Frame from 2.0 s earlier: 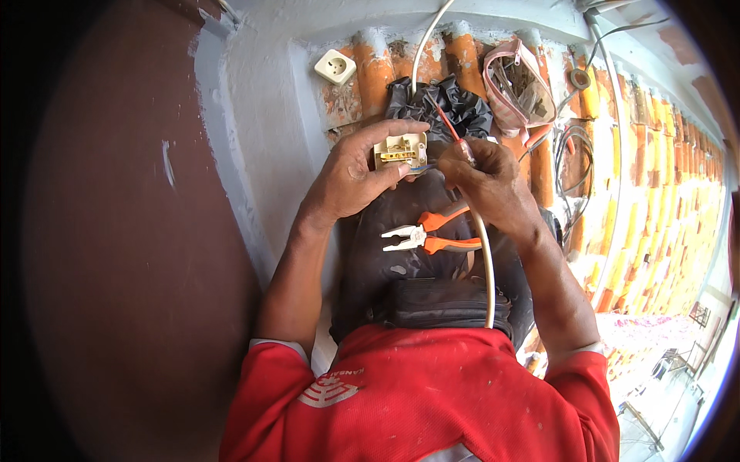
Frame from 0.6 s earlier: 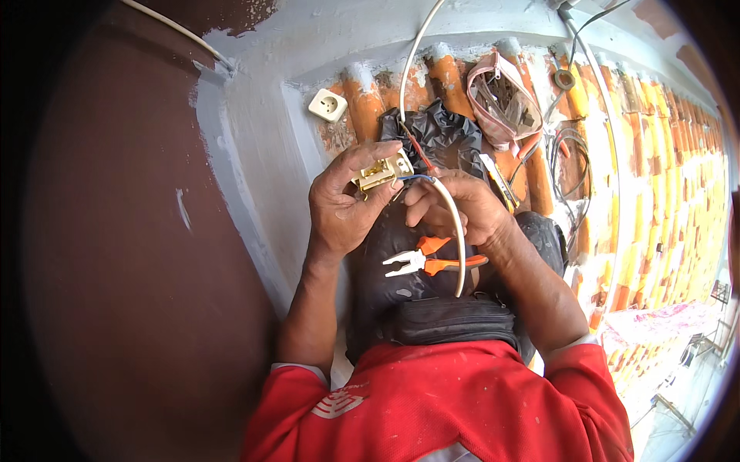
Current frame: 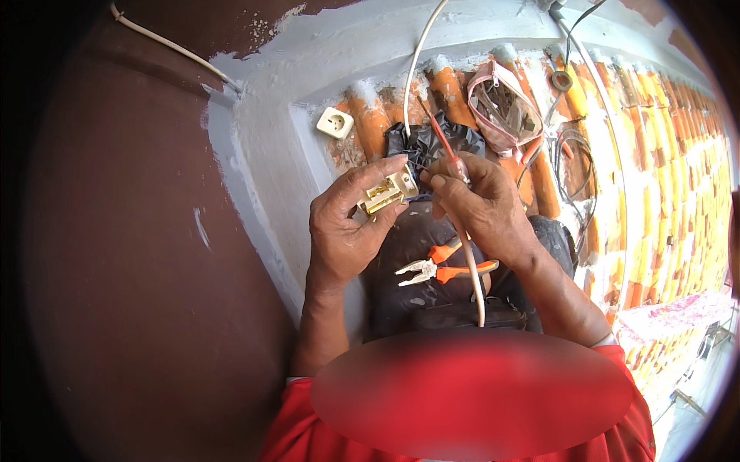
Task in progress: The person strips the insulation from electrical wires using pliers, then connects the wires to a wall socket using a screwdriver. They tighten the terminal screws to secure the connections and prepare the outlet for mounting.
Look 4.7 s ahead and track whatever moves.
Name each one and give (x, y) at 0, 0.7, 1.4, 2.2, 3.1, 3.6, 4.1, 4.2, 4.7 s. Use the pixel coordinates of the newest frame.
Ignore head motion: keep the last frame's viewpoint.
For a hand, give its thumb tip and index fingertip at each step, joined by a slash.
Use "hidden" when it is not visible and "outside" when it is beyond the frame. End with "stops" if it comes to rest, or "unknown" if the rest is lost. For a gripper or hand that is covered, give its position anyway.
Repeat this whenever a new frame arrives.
white wall socket with brass terminals: (387, 192) (385, 131) (345, 166) (341, 161) (368, 179) (373, 189) (373, 192) (377, 188) (369, 180)
short white cable piece: (469, 254) (424, 225) (382, 234) (373, 230) hidden hidden hidden hidden hidden
red tester screwdriver: (444, 141) (458, 115) (428, 144) (446, 150) stops
orange-handled pliers: (439, 267) (439, 267) (439, 267) (449, 265) (452, 212) (443, 222) (443, 218) (445, 214) (442, 197)
left hand: (400, 200)/(398, 157) (399, 144)/(396, 117) (376, 168)/(375, 164) (376, 164)/(372, 158) (405, 196)/(403, 184) (414, 198)/(410, 188) (412, 199)/(409, 187) (413, 198)/(410, 186) (409, 191)/(404, 178)
right hand: (433, 177)/(427, 179) (430, 144)/(426, 147) (447, 156)/(450, 151) (471, 271)/(460, 236) (452, 245)/(440, 234) (451, 252)/(430, 245) (441, 269)/(439, 228) (442, 257)/(449, 216) (444, 222)/(454, 188)

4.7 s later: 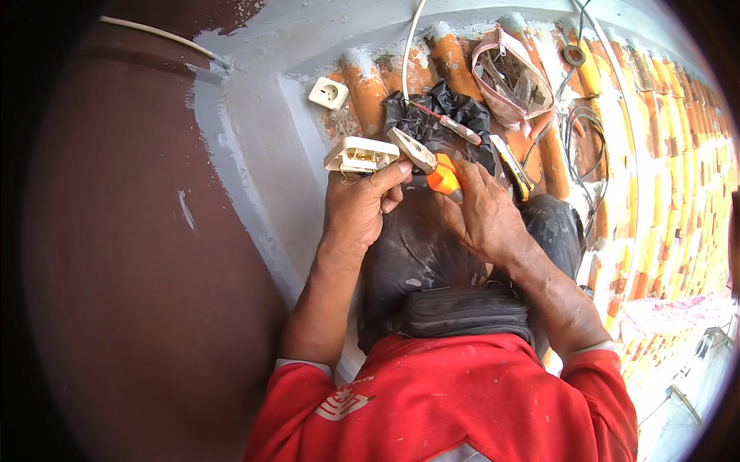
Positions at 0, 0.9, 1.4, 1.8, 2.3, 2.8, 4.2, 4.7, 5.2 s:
white wall socket with brass terminals: (361, 155) (328, 145) (334, 159) (333, 164) (352, 154) (326, 131) (333, 129) (315, 142) (285, 148)
short white cable piece: hidden hidden hidden hidden hidden (359, 201) (366, 213) (349, 203) (332, 193)
red tester screwdriver: (447, 121) (447, 121) (447, 121) (447, 121) (447, 121) (447, 121) (447, 121) (439, 106) (369, 166)
orange-handled pliers: (439, 173) (443, 202) (431, 205) (433, 208) (437, 206) (442, 229) (422, 247) stops
left hand: (404, 166)/(398, 152) (376, 148)/(376, 135) (377, 146)/(378, 143) (378, 149)/(376, 150) (383, 162)/(381, 151) (365, 146)/(360, 119) (345, 141)/(340, 100) (330, 149)/(321, 108) (303, 160)/(283, 112)
right hand: (442, 200)/(454, 163) (456, 233)/(433, 236) (446, 235)/(426, 246) (445, 237)/(426, 250) (433, 235)/(437, 228) (457, 253)/(470, 232) (368, 174)/(386, 181) (455, 120)/(460, 114) (427, 201)/(422, 179)

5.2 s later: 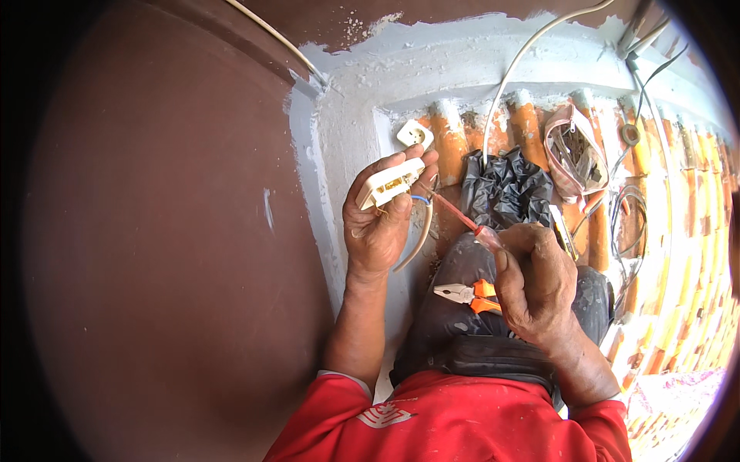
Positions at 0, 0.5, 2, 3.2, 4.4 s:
white wall socket with brass terminals: (391, 184) (393, 186) (399, 193) (403, 199) (417, 193)
short white cable piece: (423, 233) (428, 244) (427, 242) (425, 243) (482, 290)
red tester screwdriver: (462, 218) (455, 222) (455, 224) (453, 227) (489, 174)
left hand: (404, 198)/(396, 151) (407, 198)/(400, 153) (419, 204)/(414, 160) (423, 210)/(417, 167) (437, 204)/(432, 158)
right hand: (500, 257)/(502, 239) (494, 255)/(498, 242) (488, 257)/(491, 243) (481, 251)/(491, 242) (455, 203)/(457, 200)

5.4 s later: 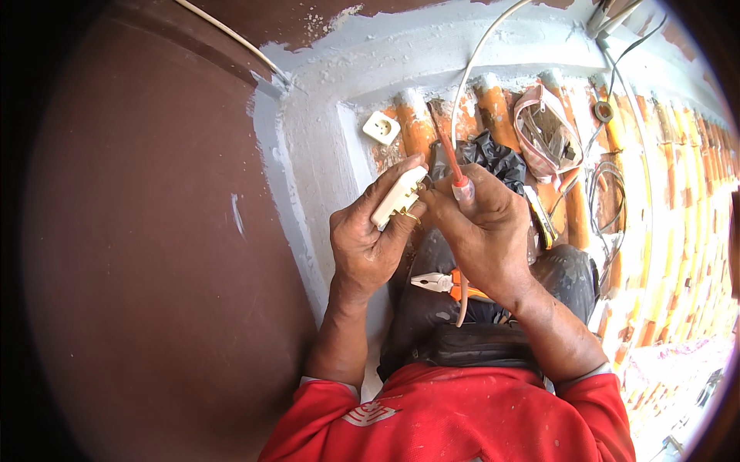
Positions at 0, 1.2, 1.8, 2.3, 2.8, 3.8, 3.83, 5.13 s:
white wall socket with brass terminals: (399, 198) (403, 193) (402, 199) (400, 183) (393, 184) (394, 191) (395, 191) (415, 209)
short white cable piece: (464, 295) (465, 297) (464, 300) (456, 266) (454, 250) (452, 254) (452, 254) (465, 283)
red tester screwdriver: (452, 159) (481, 164) (470, 169) (445, 156) (444, 206) (444, 212) (444, 212) (458, 172)
left hand: (422, 203)/(409, 156) (425, 201)/(414, 153) (427, 207)/(418, 159) (413, 193)/(410, 158) (406, 190)/(399, 158) (407, 199)/(400, 165) (408, 199)/(400, 165) (431, 213)/(425, 170)
right hand: (430, 196)/(439, 201) (441, 203)/(442, 177) (441, 204)/(444, 182) (438, 191)/(441, 179) (466, 229)/(468, 215) (473, 241)/(469, 225) (474, 243)/(470, 228) (441, 208)/(452, 212)

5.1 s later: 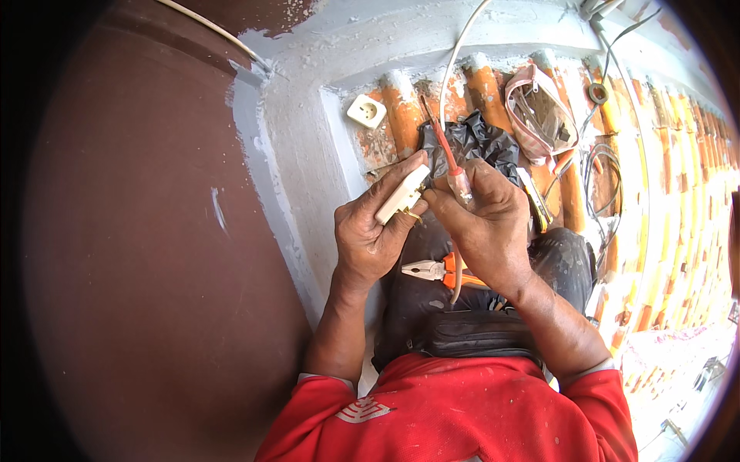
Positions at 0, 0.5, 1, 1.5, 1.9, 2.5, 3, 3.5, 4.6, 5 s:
white wall socket with brass terminals: (402, 194) (391, 186) (385, 184) (390, 189) (386, 201) (387, 207) (387, 208) (400, 213) (397, 216) (402, 205)
short white cable piece: (458, 271) (456, 271) (453, 278) (455, 292) (449, 292) (450, 287) (446, 288) (449, 285) (450, 286) (449, 275)
red tester screwdriver: (447, 154) (429, 162) (423, 169) (451, 165) (461, 181) (457, 184) (462, 181) (458, 178) (442, 209) (460, 188)
left hand: (420, 198)/(412, 152) (409, 197)/(402, 156) (392, 198)/(398, 156) (397, 210)/(404, 161) (387, 229)/(389, 166) (395, 232)/(396, 172) (403, 229)/(396, 168) (426, 225)/(415, 173) (422, 225)/(415, 175) (418, 216)/(412, 171)
right hand: (430, 192)/(442, 197) (427, 197)/(430, 191) (420, 202)/(423, 192) (426, 210)/(431, 197) (423, 225)/(427, 205) (429, 224)/(431, 215) (431, 219)/(435, 212) (438, 209)/(445, 194) (444, 227)/(447, 214) (440, 221)/(440, 202)

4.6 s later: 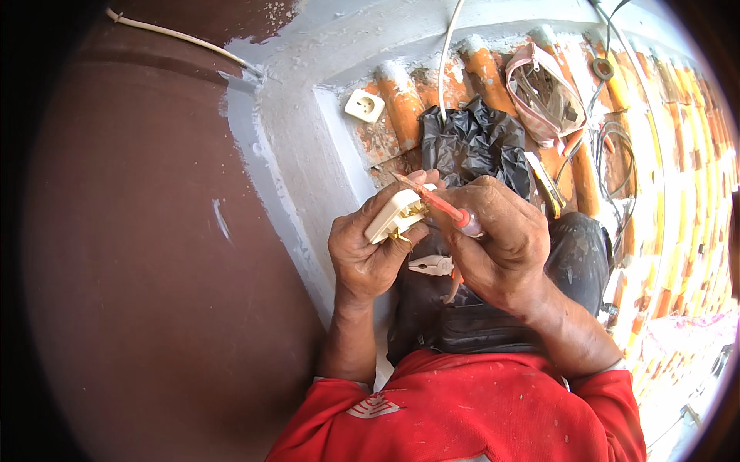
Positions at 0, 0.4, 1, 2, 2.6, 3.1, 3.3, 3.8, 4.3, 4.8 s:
white wall socket with brass terminals: (397, 214) (401, 201) (409, 178) (411, 181) (409, 179) (411, 182) (410, 183) (411, 186) stops
short white cable piece: (454, 285) (454, 272) (454, 265) (453, 252) stops
red tester screwdriver: (442, 204) (461, 180) (432, 182) (468, 202) (466, 206) (465, 209) stops
left hand: (423, 221)/(412, 170) (419, 213)/(410, 165) (426, 189)/(430, 150) (418, 187)/(430, 161) (417, 188)/(427, 158) (423, 191)/(427, 160) (421, 193)/(425, 161) (425, 198)/(426, 161) (425, 198)/(428, 163) (429, 199)/(434, 166)
right hand: (445, 223)/(447, 210) (443, 216)/(440, 196) (449, 213)/(444, 185) (508, 230)/(497, 205) (501, 234)/(488, 212) (499, 236)/(488, 215) (497, 243)/(494, 218) (499, 242)/(498, 230) (493, 246)/(496, 238) (490, 240)/(497, 225)

